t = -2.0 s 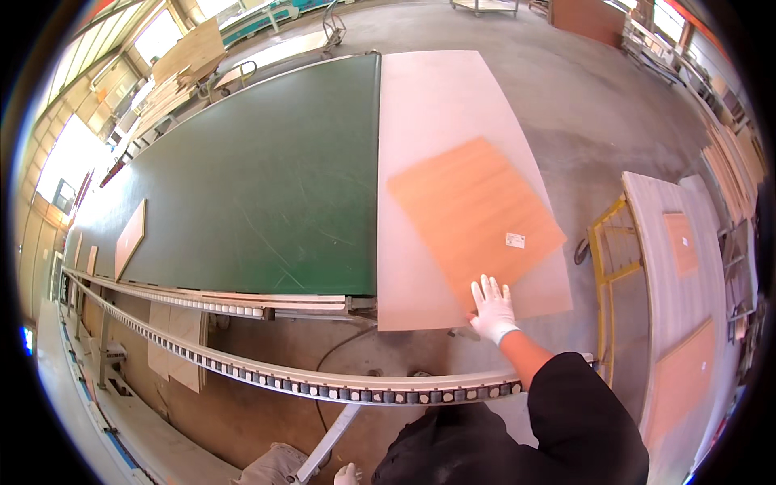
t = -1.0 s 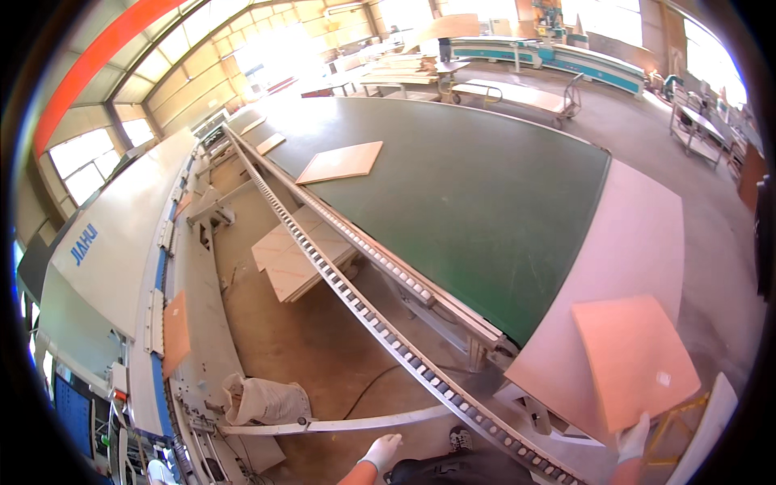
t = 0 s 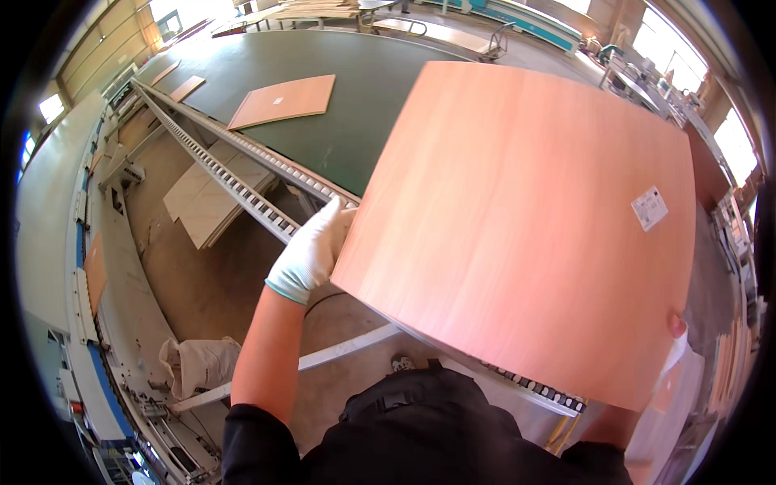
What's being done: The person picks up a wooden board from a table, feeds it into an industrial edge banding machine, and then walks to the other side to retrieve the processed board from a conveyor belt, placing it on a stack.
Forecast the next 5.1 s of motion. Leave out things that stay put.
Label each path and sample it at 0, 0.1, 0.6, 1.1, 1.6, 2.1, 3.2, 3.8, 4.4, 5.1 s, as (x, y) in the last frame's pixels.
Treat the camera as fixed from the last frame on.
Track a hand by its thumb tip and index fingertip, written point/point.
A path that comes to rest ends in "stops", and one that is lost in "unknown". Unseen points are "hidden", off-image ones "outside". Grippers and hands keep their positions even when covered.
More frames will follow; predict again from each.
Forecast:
large wooden board with white label: (521, 224) (499, 220) (354, 229) (276, 330) (257, 411) outside outside (168, 451) (83, 269) (83, 269)
grooved rectangular wooden board: (283, 102) (283, 102) (283, 102) (283, 102) (283, 102) (283, 102) (283, 102) (283, 102) (552, 244) (547, 272)
left hand: (342, 200)/(372, 207) (331, 217)/(352, 221) (150, 338)/(159, 323) (196, 455)/(198, 434) outside outside outside outside (238, 481)/(238, 482) (316, 407)/(318, 407)
right hand: (675, 314)/(655, 288) (665, 310)/(644, 286) (566, 242)/(513, 214) (368, 296)/(362, 280) (273, 367)/(277, 357) (243, 455)/(247, 443) (241, 484)/(245, 480) (367, 336)/(359, 321) (524, 286)/(523, 283) (518, 330)/(519, 335)

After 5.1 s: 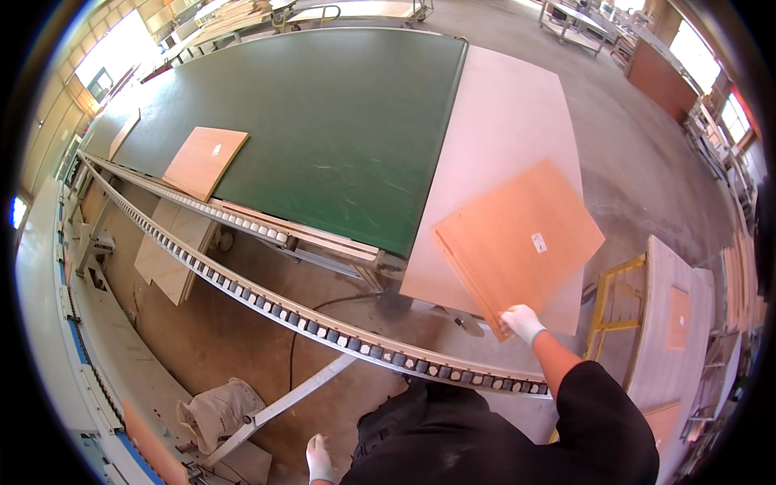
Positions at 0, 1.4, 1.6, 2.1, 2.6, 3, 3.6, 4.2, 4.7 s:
grooved rectangular wooden board: (519, 246) (563, 279) (536, 285) (428, 231) (348, 287) (341, 401) (244, 470) outside outside
left hand: (319, 434)/(322, 432) (461, 323)/(462, 315) (478, 330)/(469, 312) (319, 337)/(315, 303) (221, 417)/(215, 396) (217, 478)/(232, 479) outside outside outside
right hand: (503, 311)/(505, 315) (541, 324)/(524, 315) (585, 313)/(570, 300) (540, 279)/(519, 256) (526, 206)/(490, 192) (398, 191)/(377, 193) (227, 346)/(228, 355) (260, 443)/(264, 438) (281, 456)/(287, 453)

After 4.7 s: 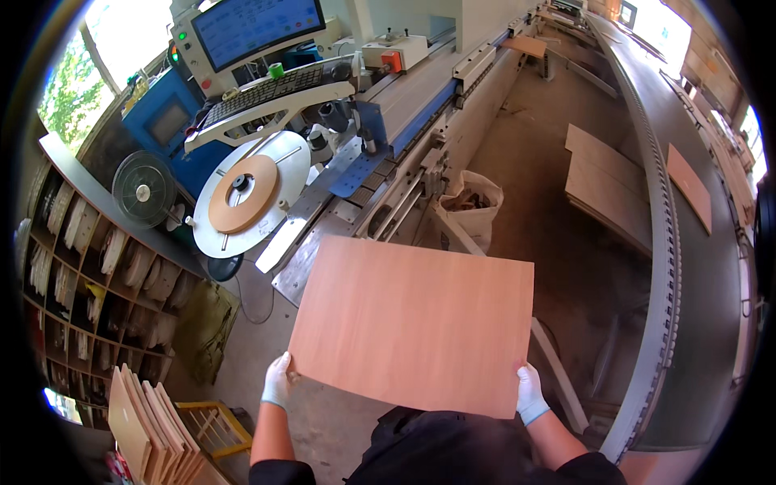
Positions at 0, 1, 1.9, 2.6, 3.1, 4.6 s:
grooved rectangular wooden board: (415, 325) (413, 256) (550, 70) stops
grooved wooden board with white label: (638, 469) (638, 469) outside outside outside (646, 413)
left hand: (288, 352)/(297, 350) (370, 297)/(388, 291) (419, 345)/(411, 344) (545, 379)/(538, 375) (504, 388)/(500, 382) (581, 393)/(572, 391)
right hand: (516, 356)/(506, 355) (499, 333)/(493, 324) outside outside outside (626, 462)/(624, 455)

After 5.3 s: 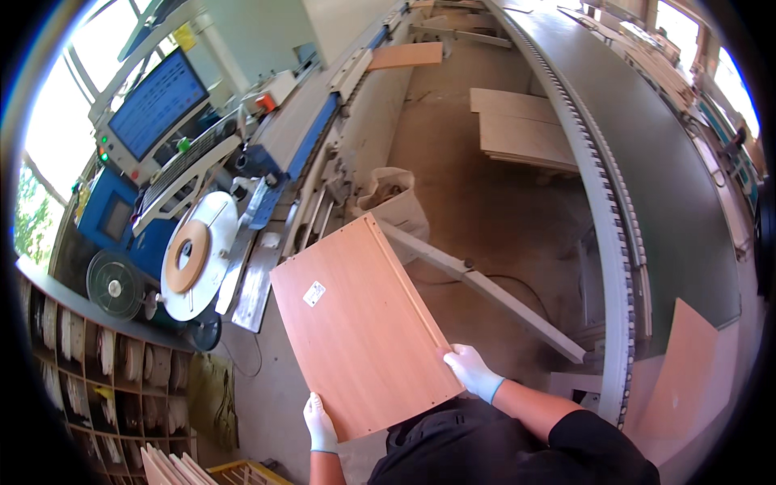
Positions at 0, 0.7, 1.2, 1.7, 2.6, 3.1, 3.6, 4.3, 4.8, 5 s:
grooved wooden board with white label: (364, 327) (333, 293) (287, 313) (290, 295) (329, 228) (359, 154) (396, 77) stops
large square wooden board with drill holes: (679, 370) (679, 370) (679, 370) (679, 370) (679, 370) (679, 370) (671, 420) (663, 421) (665, 432) (658, 441)
left hand: (313, 389)/(327, 391) (314, 385)/(323, 383) (289, 399)/(298, 396) (283, 375)/(295, 372) (306, 283)/(316, 278) (360, 296)/(359, 286) (487, 340)/(480, 336) (643, 363)/(644, 358) (642, 390)/(647, 375) (634, 393)/(638, 383)
right hand: (439, 347)/(437, 354) (335, 371)/(337, 382) (502, 343)/(489, 347) (505, 371)/(500, 369) (545, 408)/(545, 407) (630, 450)/(634, 442) (605, 483)/outside outside outside outside

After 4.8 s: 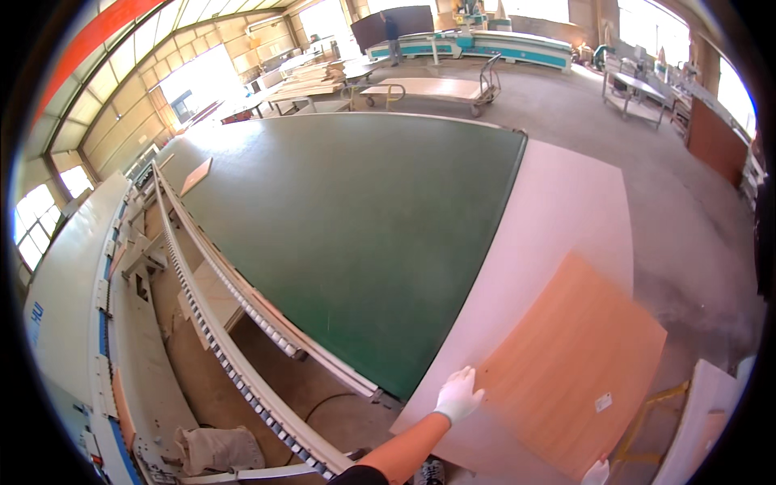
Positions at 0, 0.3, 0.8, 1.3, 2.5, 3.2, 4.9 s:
large square wooden board with drill holes: (572, 366) (582, 368) (563, 391) (469, 446) outside outside outside
left hand: (481, 385)/(471, 365) (480, 392)/(475, 377) (490, 380)/(494, 377) (401, 437)/(412, 426) unknown

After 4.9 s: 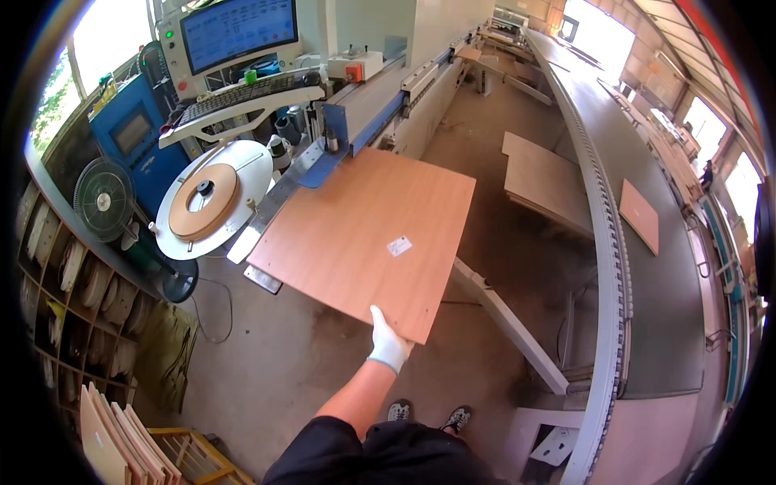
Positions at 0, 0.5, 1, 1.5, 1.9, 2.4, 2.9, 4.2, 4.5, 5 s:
large square wooden board with drill holes: (367, 239) (565, 129) stops
square wooden board with white label: (639, 216) (639, 216) (639, 216) (639, 216) (639, 216) (639, 216) (639, 216) (674, 424) (644, 433) (587, 377)
left hand: (372, 304)/(393, 300) (354, 303)/(361, 308) (368, 404)/(364, 407) (481, 360)/(479, 360) (583, 412)/(595, 394) (570, 417)/(585, 396) (572, 418)/(586, 396) (629, 436)/(616, 441) (637, 331)/(638, 349) (539, 344)/(551, 343)
right hand: (489, 471)/(486, 474) (502, 459)/(499, 457) (505, 446)/(501, 441) (608, 421)/(606, 414) (579, 464)/(581, 459) (595, 454)/(597, 450) (617, 425)/(611, 422) (678, 462)/(679, 455) unknown

